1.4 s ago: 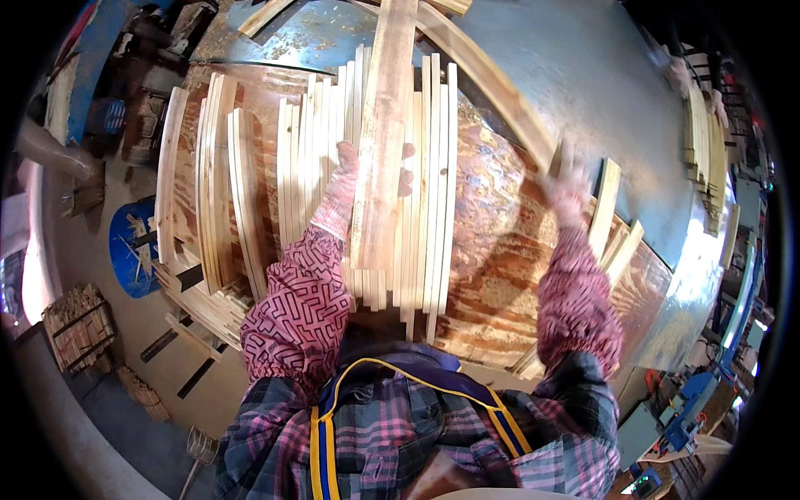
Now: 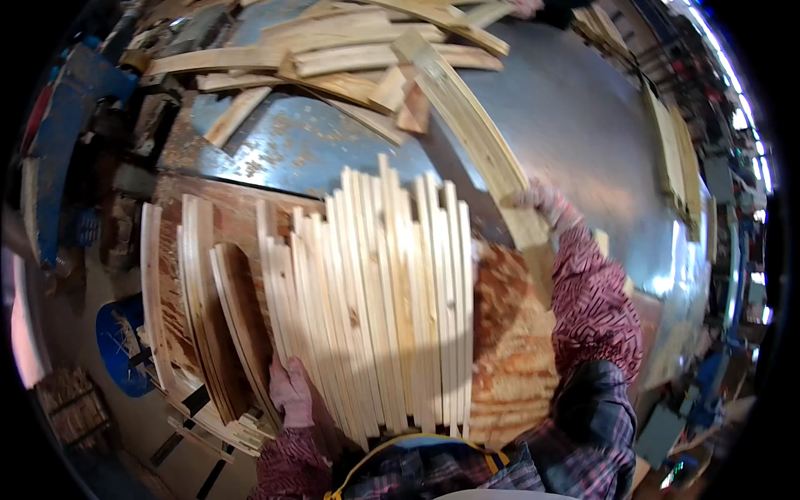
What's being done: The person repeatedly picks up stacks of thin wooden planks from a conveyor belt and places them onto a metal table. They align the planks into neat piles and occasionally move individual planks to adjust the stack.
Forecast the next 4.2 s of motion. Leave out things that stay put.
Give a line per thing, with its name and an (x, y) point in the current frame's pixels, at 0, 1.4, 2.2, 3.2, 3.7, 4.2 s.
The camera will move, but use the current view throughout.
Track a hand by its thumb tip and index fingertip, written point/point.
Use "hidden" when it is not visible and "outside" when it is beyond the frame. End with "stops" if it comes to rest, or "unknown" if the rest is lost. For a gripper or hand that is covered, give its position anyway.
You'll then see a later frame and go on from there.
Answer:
large stack of pale planks: (375, 300) (375, 300) (416, 314) (425, 354) (434, 327) (436, 330)
small stack of pale planks: (215, 312) (215, 312) (228, 286) (238, 327) (244, 292) (240, 304)
wide wooden plank: (275, 306) (429, 330) (217, 272) hidden hidden hidden
long yellowish plank: (481, 144) (561, 296) (516, 306) hidden hidden hidden
left hand: (293, 358)/(277, 352) (427, 367)/(395, 315) (229, 334)/(209, 309) (280, 358)/(327, 323) (250, 347)/(221, 319) (313, 306)/(295, 279)
right hand: (510, 203)/(503, 199) (546, 348)/(544, 345) (475, 298)/(481, 270) (293, 479)/(279, 474) (542, 337)/(550, 323) (521, 330)/(525, 322)

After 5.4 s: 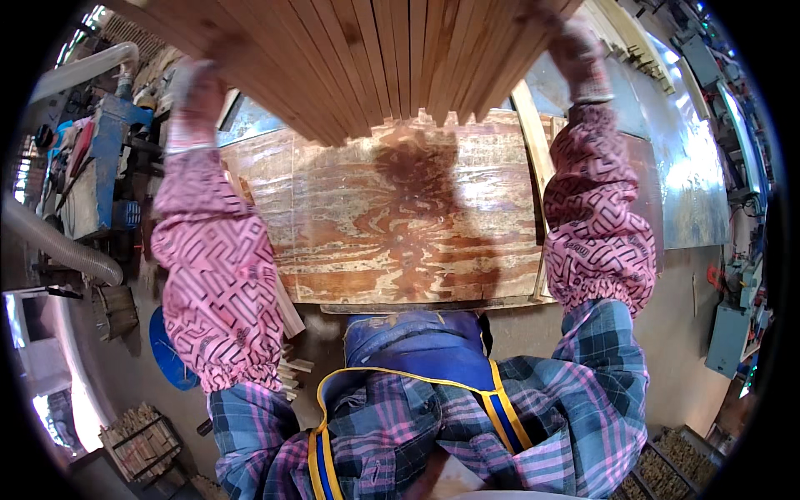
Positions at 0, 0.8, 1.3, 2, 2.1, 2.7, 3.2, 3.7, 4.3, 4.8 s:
large stack of pale planks: (381, 56) (419, 225) (499, 230) (516, 252) (516, 256) (533, 244) (530, 252) (542, 260) (503, 239) (517, 205)
thin pale plank: hidden hidden hidden hidden hidden (509, 241) (541, 251) (589, 282) hidden hidden
bunch of a few planks: hidden hidden hidden hidden hidden hidden hidden hidden (387, 268) (376, 257)
left hand: (219, 60)/(221, 38) (337, 244)/(319, 241) (442, 250)/(420, 237) (499, 355)/(489, 347) (500, 352)/(492, 345) (507, 337)/(514, 330) (544, 303)/(533, 272) (598, 277)/(592, 263) (398, 318)/(408, 302) (398, 300)/(385, 281)
right hand: (546, 22)/(531, 15) (501, 244)/(503, 229) (553, 257)/(565, 249) (558, 312)/(551, 309) (560, 313)/(553, 310) (569, 324)/(557, 323) (564, 323)/(556, 321) (554, 338)/(539, 344) (538, 272)/(543, 257) (400, 289)/(395, 285)

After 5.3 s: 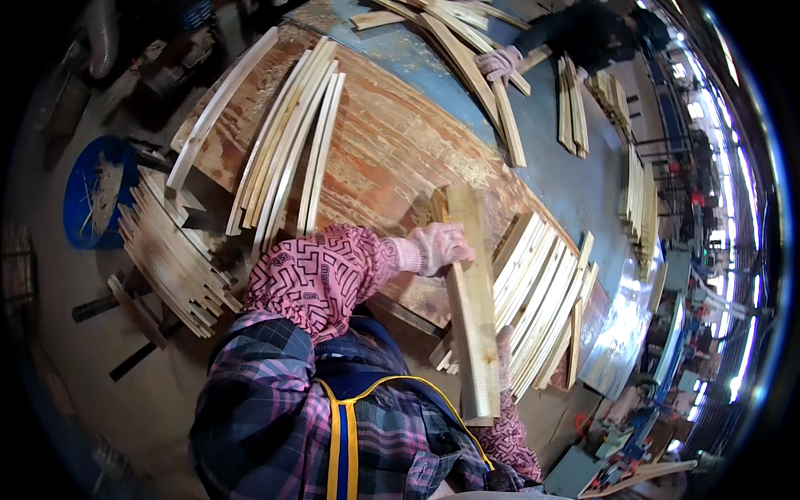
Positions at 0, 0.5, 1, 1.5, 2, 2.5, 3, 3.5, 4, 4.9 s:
small stack of pale planks: (290, 144) (290, 144) (290, 144) (293, 129) (293, 160) (256, 170) (250, 166) (264, 147) (262, 139) (262, 139)
bunch of a few planks: (470, 300) (499, 259) (442, 204) (373, 165) (311, 166) (282, 178) (274, 177) (275, 160) hidden hidden
long pinkish plank: hidden hidden hidden hidden hidden hidden hidden (466, 66) (461, 55) (357, 123)
short tan plank: hidden hidden hidden hidden hidden hidden hidden hidden (449, 40) (457, 104)
left hand: (449, 258)/(470, 254) (468, 228)/(479, 218) (412, 200)/(397, 200) (273, 194)/(253, 170) (242, 197)/(227, 175) (204, 180)/(202, 161) (199, 183)/(195, 162) (228, 208)/(215, 183) (400, 135)/(395, 119) (347, 160)/(330, 149)
right hand: (511, 328)/(467, 325) (542, 276)/(503, 279) (421, 236)/(424, 226) (348, 204)/(370, 184) (279, 202)/(322, 181) (261, 201)/(289, 180) (249, 202)/(292, 174) (288, 189)/(295, 172) (470, 127)/(472, 119) (471, 144)/(477, 147)

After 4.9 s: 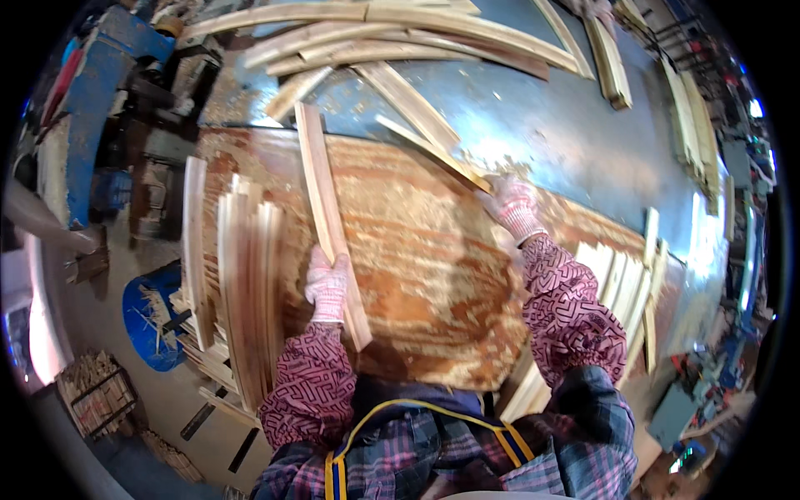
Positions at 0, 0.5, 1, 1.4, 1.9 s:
long pinkish plank: (330, 225) (341, 257) (321, 254) (306, 270) (317, 238)
short tan plank: (435, 152) (421, 206) (643, 307) (642, 319) (642, 319)
left hand: (342, 260)/(322, 251) (351, 293)/(329, 274) (328, 286)/(312, 272) (318, 306)/(298, 297) (330, 278)/(308, 256)
right hand: (477, 189)/(487, 184) (432, 259)/(426, 254) (634, 323)/(650, 320) (503, 134)/(518, 131) (504, 89)/(504, 79)

